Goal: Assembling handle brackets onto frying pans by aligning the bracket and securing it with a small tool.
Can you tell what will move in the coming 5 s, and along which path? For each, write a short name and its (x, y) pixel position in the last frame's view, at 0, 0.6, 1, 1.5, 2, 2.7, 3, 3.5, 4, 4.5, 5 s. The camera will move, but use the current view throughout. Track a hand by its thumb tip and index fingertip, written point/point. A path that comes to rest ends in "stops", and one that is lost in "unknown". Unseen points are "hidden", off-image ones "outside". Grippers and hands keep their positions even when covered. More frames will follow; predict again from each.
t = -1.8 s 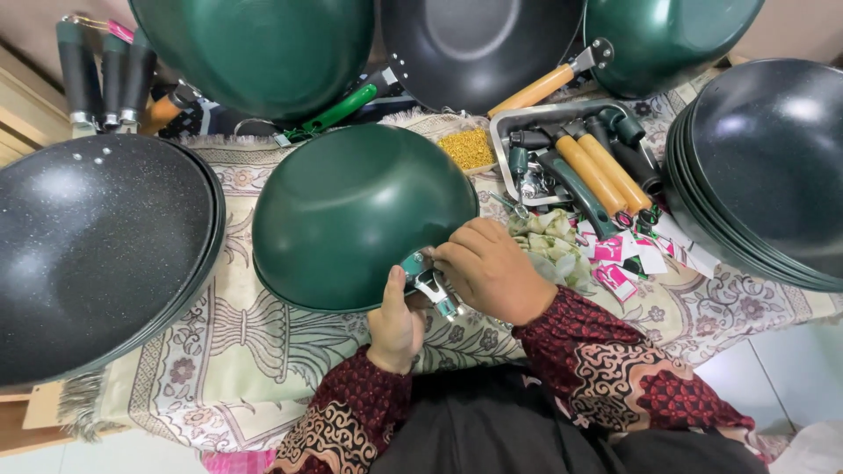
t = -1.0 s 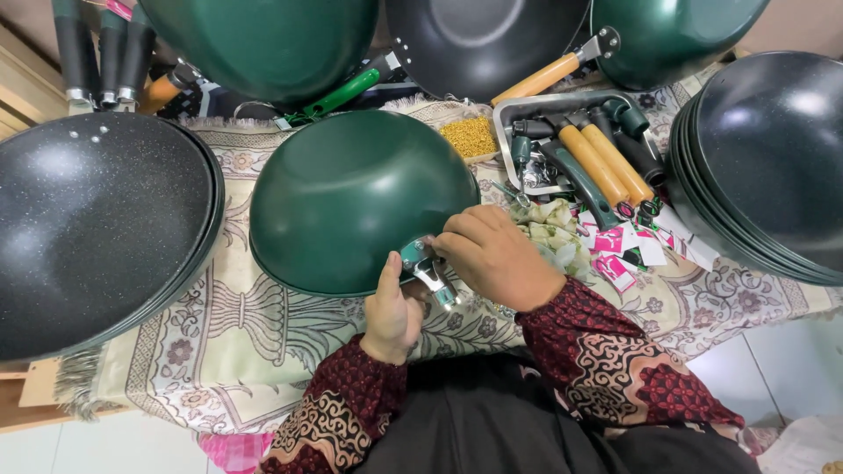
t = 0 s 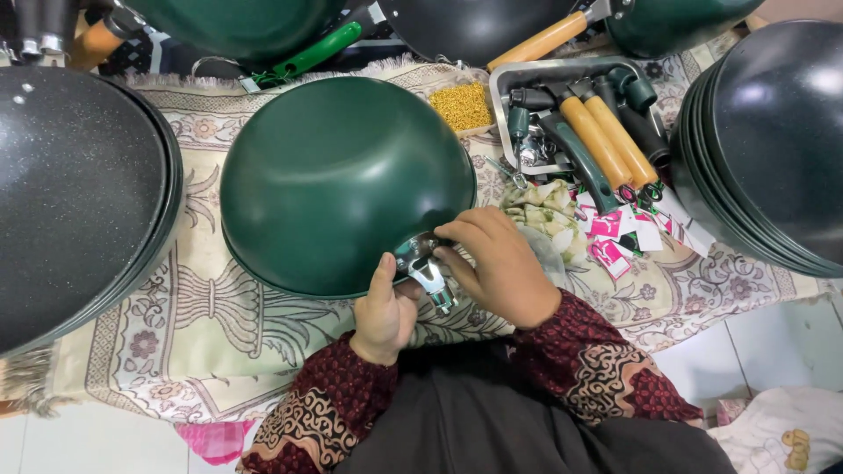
green wok with speckled black interior and metal bracket: (345, 186) (341, 192) (347, 191) (350, 190) (362, 188) (347, 200) (334, 219) (359, 216) (329, 196) (330, 209) (336, 186)
clear plastic tub of screws and nuts: (533, 257) (518, 267) (514, 269) (508, 272) (593, 277) (643, 254) stops
left hand: (392, 259)/(418, 248) (377, 280)/(395, 256) (375, 275)/(418, 256) (381, 272)/(433, 263) (396, 267)/(447, 255) (385, 279)/(425, 262) (368, 302)/(394, 292) (393, 365)/(429, 335) (302, 404)/(289, 315) (317, 374)/(283, 300) (319, 323)/(313, 280)
right hand: (442, 247)/(437, 236) (556, 255)/(556, 241) (542, 285)/(542, 266) (528, 308)/(532, 309) (616, 322)/(620, 319) (599, 282)/(622, 257) (492, 262)/(499, 218) (447, 258)/(436, 205) (438, 307)/(414, 294) (403, 329)/(384, 324) (404, 283)/(381, 293)

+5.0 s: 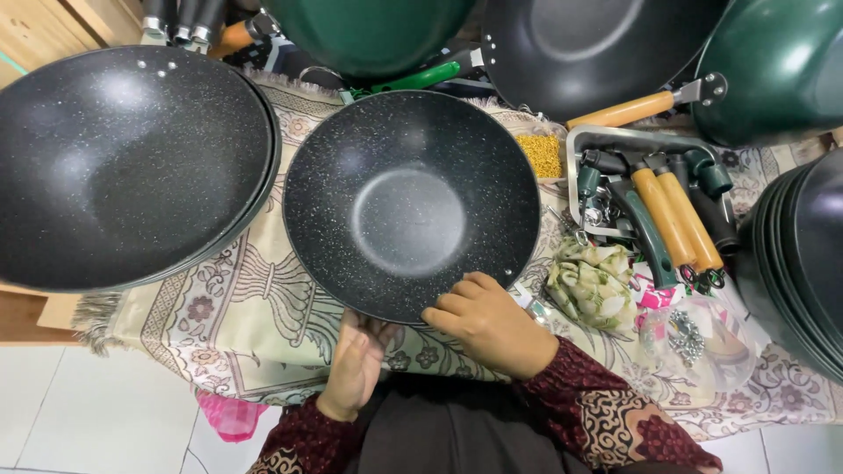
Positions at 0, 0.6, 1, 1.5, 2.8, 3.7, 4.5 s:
green wok with speckled black interior and metal bracket: (411, 207) (402, 192) (436, 182) (426, 173) (414, 186) stops
left hand: (367, 331)/(368, 288) (388, 332)/(389, 312) (477, 342)/(483, 323) (507, 310)/(511, 241) (489, 259)/(509, 256) (479, 269)/(494, 262) (473, 278)/(486, 271)
right hand: (454, 312)/(432, 316) (540, 319)/(544, 304) (538, 305)/(552, 277) (562, 289)/(567, 257) (515, 258)/(510, 259) (490, 275)/(496, 264) (483, 287)/(491, 269)

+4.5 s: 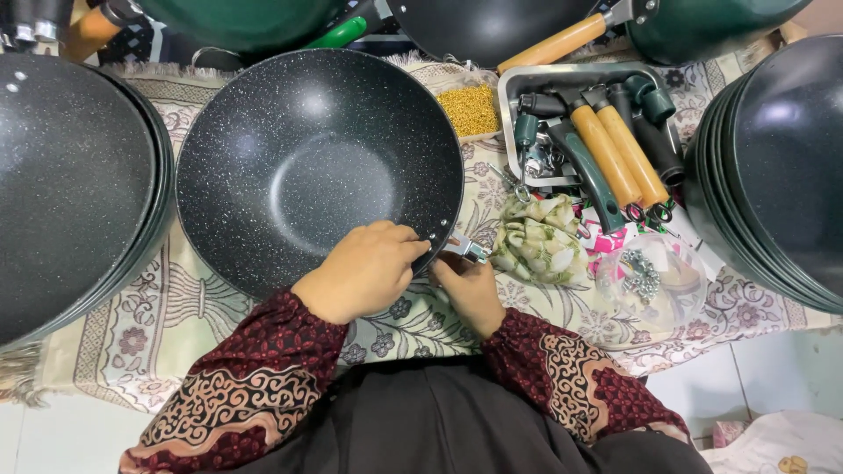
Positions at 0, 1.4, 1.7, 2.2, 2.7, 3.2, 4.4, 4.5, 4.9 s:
left hand: (405, 263)/(421, 250) (442, 256)/(464, 235) (499, 286)/(501, 288) (484, 252)/(491, 239) (481, 240)/(473, 222) (485, 250)/(487, 231) (478, 229)/(486, 208) (477, 230)/(485, 209) (485, 235)/(487, 208)
right hand: (433, 262)/(438, 241) (479, 240)/(486, 226) (497, 228)/(507, 203) (470, 222)/(472, 202) (473, 222)/(473, 207) (475, 238)/(483, 205) (511, 222)/(511, 213) (510, 223)/(509, 214) (507, 227)/(506, 218)

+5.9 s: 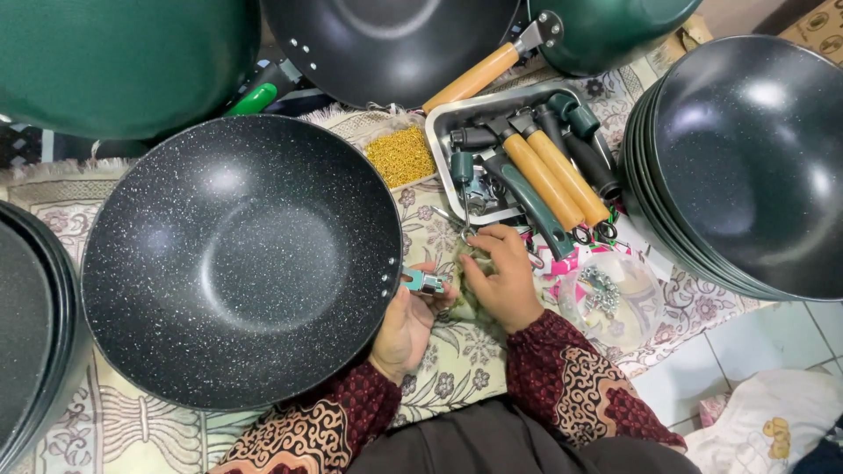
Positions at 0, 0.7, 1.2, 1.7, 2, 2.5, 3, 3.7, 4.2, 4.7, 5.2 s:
green wok with speckled black interior and metal bracket: (242, 262) (241, 261) (244, 260) (246, 267) (246, 269) (245, 266) (243, 268) (235, 274) (226, 276) (232, 271) (232, 272)
black pan handle: (593, 167) (593, 167) (593, 167) (593, 167) (593, 167) (593, 167) (593, 167) (593, 167) (593, 167) (585, 165) (570, 144)
left hand: (399, 284)/(431, 264) (402, 298)/(429, 281) (420, 327)/(431, 297) (416, 352)/(427, 321) (419, 348)/(427, 323) (415, 346)/(430, 320) (415, 343)/(430, 322) (414, 345)/(428, 323) (413, 350)/(424, 327) (410, 351)/(425, 329) (426, 358)/(437, 322)
right hand: (463, 254)/(470, 238) (469, 257)/(470, 246) (468, 324)/(469, 312) (452, 304)/(456, 286) (456, 257)/(462, 235) (465, 244)/(472, 232) (474, 230)/(472, 215) (606, 226)/(613, 195) (545, 222)/(566, 193) (580, 183)/(581, 160) (581, 168)/(577, 172)

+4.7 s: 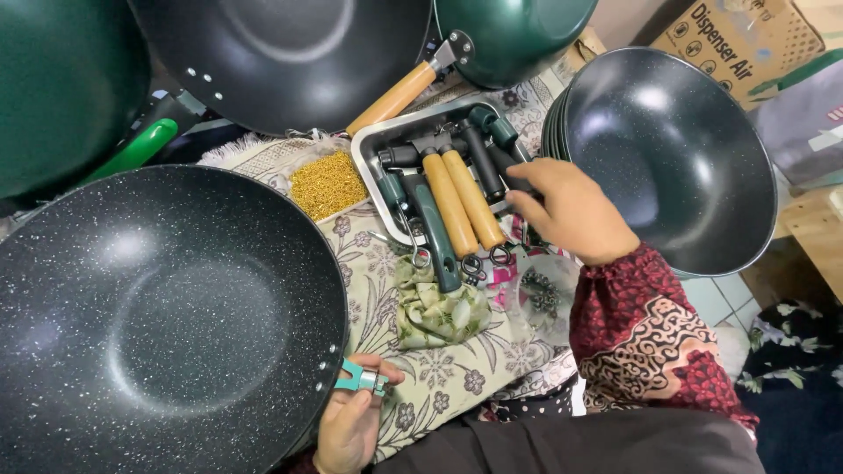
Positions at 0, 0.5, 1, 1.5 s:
black pan handle: (512, 174) (496, 153) (487, 146) (476, 137)
left hand: (366, 391)/(379, 363) (383, 395)/(391, 353) (426, 417)/(437, 379) (433, 420)/(447, 385)
right hand: (511, 195)/(509, 173) (510, 177)/(506, 182) (466, 166)/(490, 149) (485, 167)/(500, 159)

